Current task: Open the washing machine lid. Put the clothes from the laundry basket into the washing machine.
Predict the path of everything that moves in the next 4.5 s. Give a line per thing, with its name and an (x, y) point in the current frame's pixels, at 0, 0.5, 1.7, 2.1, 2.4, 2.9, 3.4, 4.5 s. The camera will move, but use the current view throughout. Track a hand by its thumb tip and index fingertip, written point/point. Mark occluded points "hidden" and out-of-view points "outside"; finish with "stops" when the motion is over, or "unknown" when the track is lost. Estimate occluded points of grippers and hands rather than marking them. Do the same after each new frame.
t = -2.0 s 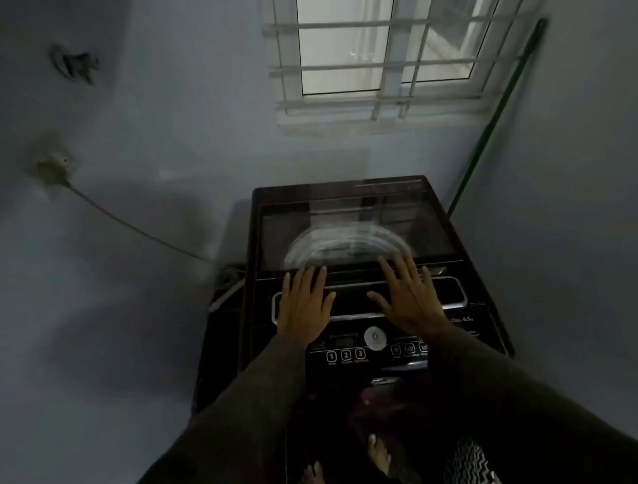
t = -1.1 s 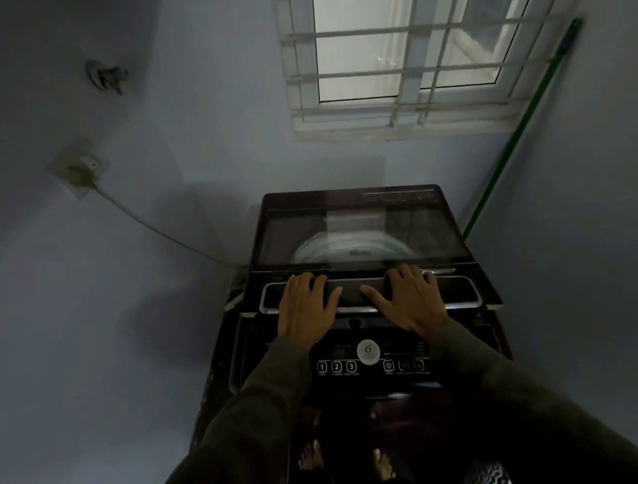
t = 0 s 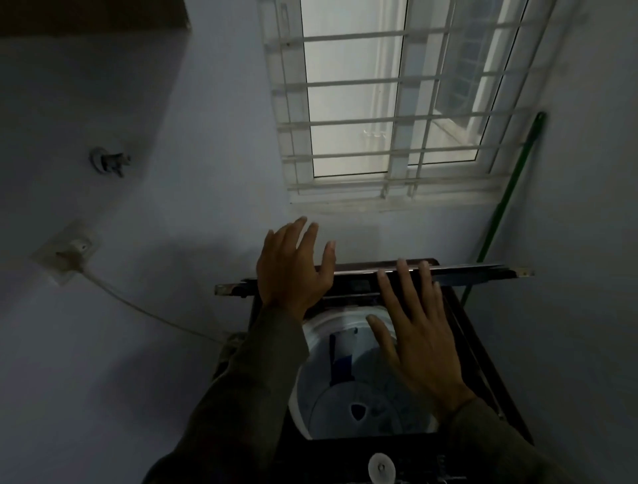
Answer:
washing machine glass lid: (361, 281) (353, 245) (350, 224) stops
left hand: (328, 243)/(312, 226) (334, 229)/(312, 194) (333, 188)/(309, 156) (328, 194)/(310, 168) (341, 253)/(327, 226) (380, 352)/(373, 322) (515, 479)/(499, 422) outside
right hand: (373, 315)/(386, 272) (357, 235)/(373, 194) (339, 179)/(352, 152) (342, 197)/(359, 168) (351, 255)/(372, 226) (400, 369)/(428, 339) outside/(571, 463) outside

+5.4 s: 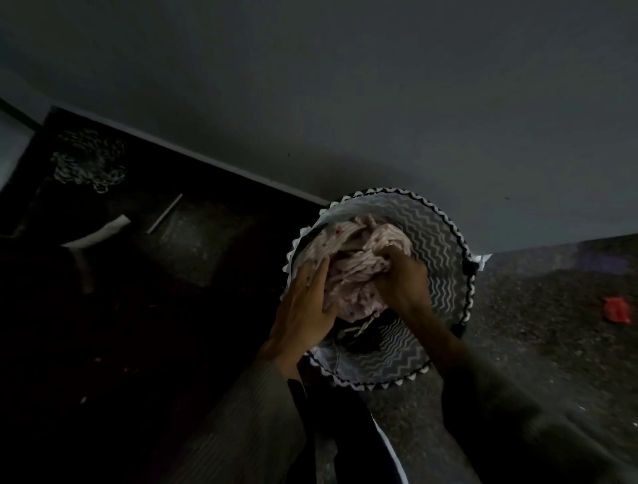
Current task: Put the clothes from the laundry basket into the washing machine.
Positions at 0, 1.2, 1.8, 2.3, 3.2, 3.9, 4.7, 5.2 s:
pink striped garment: (356, 267) (363, 193) hidden hidden hidden outside outside hidden
right hand: (379, 274)/(375, 258) (399, 330)/(400, 290) unknown

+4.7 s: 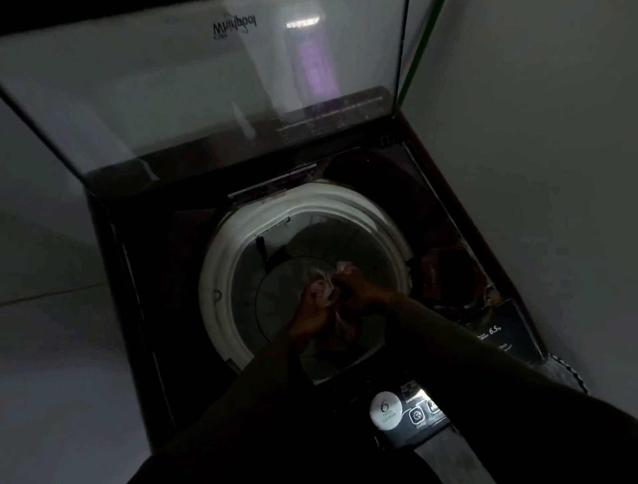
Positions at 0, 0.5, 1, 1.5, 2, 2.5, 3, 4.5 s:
beige garment: hidden hidden hidden hidden hidden (474, 371) (474, 371) (506, 392)

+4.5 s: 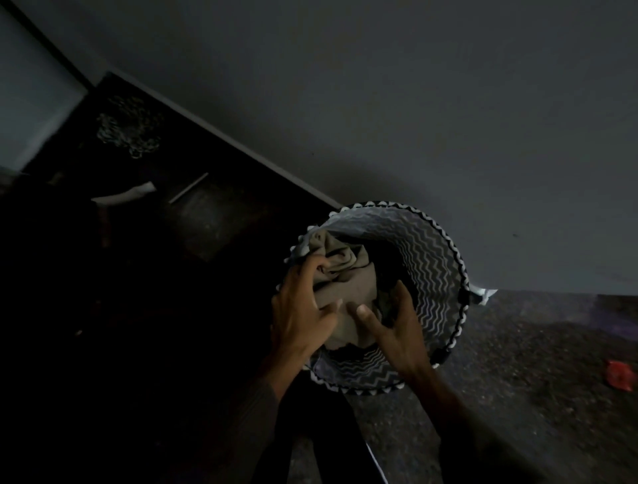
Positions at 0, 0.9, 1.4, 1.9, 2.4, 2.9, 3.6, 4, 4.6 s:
beige garment: (341, 287) (414, 245) (370, 82) hidden hidden outside outside outside outside
left hand: (343, 299)/(330, 261) (338, 303)/(278, 161) outside/(169, 268) unknown
right hand: (358, 308)/(397, 278) (467, 317)/(412, 233) unknown

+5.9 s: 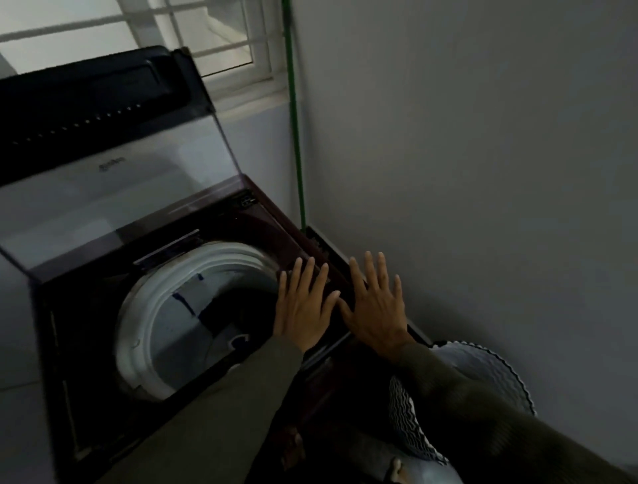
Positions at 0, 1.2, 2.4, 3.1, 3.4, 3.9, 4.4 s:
dark olive green garment: (453, 413) (453, 413) (461, 415) (477, 364) (481, 346) (473, 327) (323, 276)
left hand: (335, 291)/(323, 265) (477, 382)/(468, 360) (444, 397)/(436, 390) (449, 344)/(460, 372) (447, 323)/(479, 337) (474, 341)/(480, 317) (319, 294)/(296, 248)
right hand: (338, 294)/(356, 257) (469, 416)/(484, 394) (463, 426)/(464, 422) (489, 370)/(479, 361) (496, 353)/(493, 341) (469, 343)/(497, 306) (325, 293)/(323, 269)

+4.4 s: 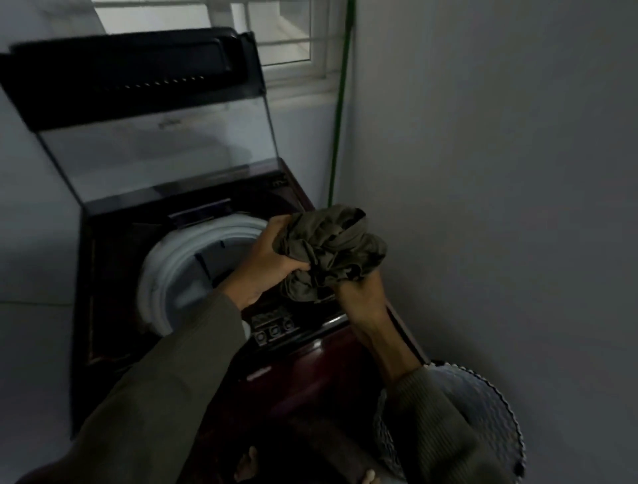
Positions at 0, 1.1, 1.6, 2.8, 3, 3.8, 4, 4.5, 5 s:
dark olive green garment: (327, 250) (167, 235) (181, 235) (200, 301) (202, 304) hidden hidden hidden hidden
left hand: (319, 261)/(309, 220) (129, 229)/(164, 241) (201, 235)/(193, 226) (197, 314)/(198, 304) (197, 318)/(199, 308) (211, 285)/(206, 267) (221, 274)/(215, 255) (286, 264)/(284, 244) (403, 315)/(399, 285)
right hand: (326, 266)/(329, 246) (185, 232)/(192, 221) (194, 255)/(194, 238) (215, 308)/(212, 301) (218, 309)/(216, 305) (215, 291)/(230, 268) (226, 276)/(242, 253) (294, 265)/(321, 240) (404, 324)/(429, 303)

